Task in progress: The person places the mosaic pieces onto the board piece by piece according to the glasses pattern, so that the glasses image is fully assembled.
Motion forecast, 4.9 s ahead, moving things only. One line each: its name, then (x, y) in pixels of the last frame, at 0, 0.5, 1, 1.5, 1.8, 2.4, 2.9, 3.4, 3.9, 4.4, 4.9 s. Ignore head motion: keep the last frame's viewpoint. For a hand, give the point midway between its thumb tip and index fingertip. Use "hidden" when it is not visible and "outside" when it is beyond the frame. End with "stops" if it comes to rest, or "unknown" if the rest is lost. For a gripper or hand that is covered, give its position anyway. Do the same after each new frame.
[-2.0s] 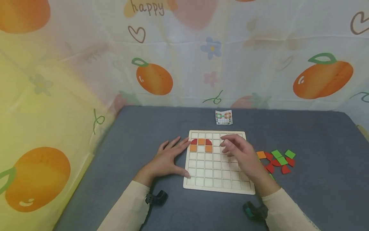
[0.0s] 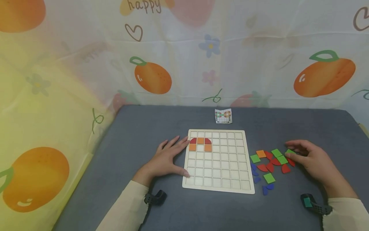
green square tile: (289, 153) (294, 146) (288, 145) (264, 146) (243, 145) (219, 147) (217, 147) stops
right hand: (280, 148) (284, 143) (282, 142) (258, 144) (239, 144) (217, 144) (214, 142) (215, 145) (216, 147) stops

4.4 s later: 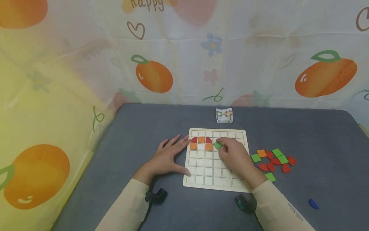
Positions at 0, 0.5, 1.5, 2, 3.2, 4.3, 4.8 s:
red quarter-circle tile: (269, 155) (269, 155) (269, 155) (269, 155) (269, 155) (269, 143) (229, 151)
right hand: (214, 145) (214, 147) (214, 147) (212, 146) (265, 140) (260, 144) (224, 152)

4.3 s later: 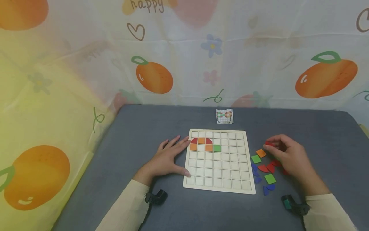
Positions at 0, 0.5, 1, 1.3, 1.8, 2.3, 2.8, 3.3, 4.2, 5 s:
red quarter-circle tile: (269, 144) (229, 152) (198, 155) (192, 152) stops
right hand: (260, 145) (224, 153) (195, 155) (190, 153) (190, 153) (190, 154) (192, 156) (212, 155) (267, 144) (261, 152)

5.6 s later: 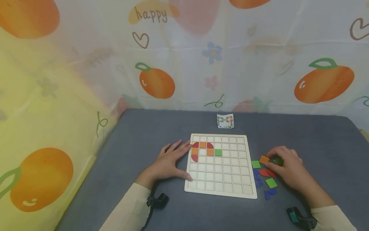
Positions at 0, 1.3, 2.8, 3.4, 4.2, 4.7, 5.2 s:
orange square tile: (265, 160) (208, 162) (201, 159) stops
right hand: (261, 161) (206, 160) (201, 159) (201, 159) (198, 159) (199, 156) (217, 145)

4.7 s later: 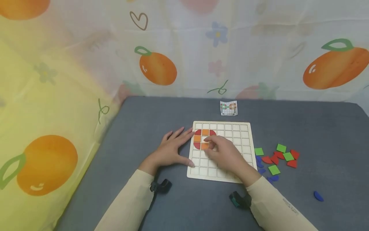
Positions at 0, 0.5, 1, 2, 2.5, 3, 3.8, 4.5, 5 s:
red quarter-circle tile: (266, 160) (266, 160) (266, 160) (266, 160) (266, 155) (266, 151) (265, 142) (234, 146) (216, 146)
right hand: (202, 145) (220, 134) (259, 129) (261, 154) (261, 156) (261, 153) (258, 143) (231, 146) (213, 144)

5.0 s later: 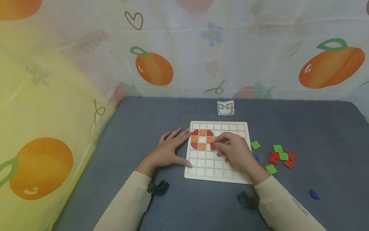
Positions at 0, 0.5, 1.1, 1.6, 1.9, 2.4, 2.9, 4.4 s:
right hand: (211, 144) (209, 144) (207, 142) (207, 142) (211, 137) (243, 130) (265, 129) (253, 142)

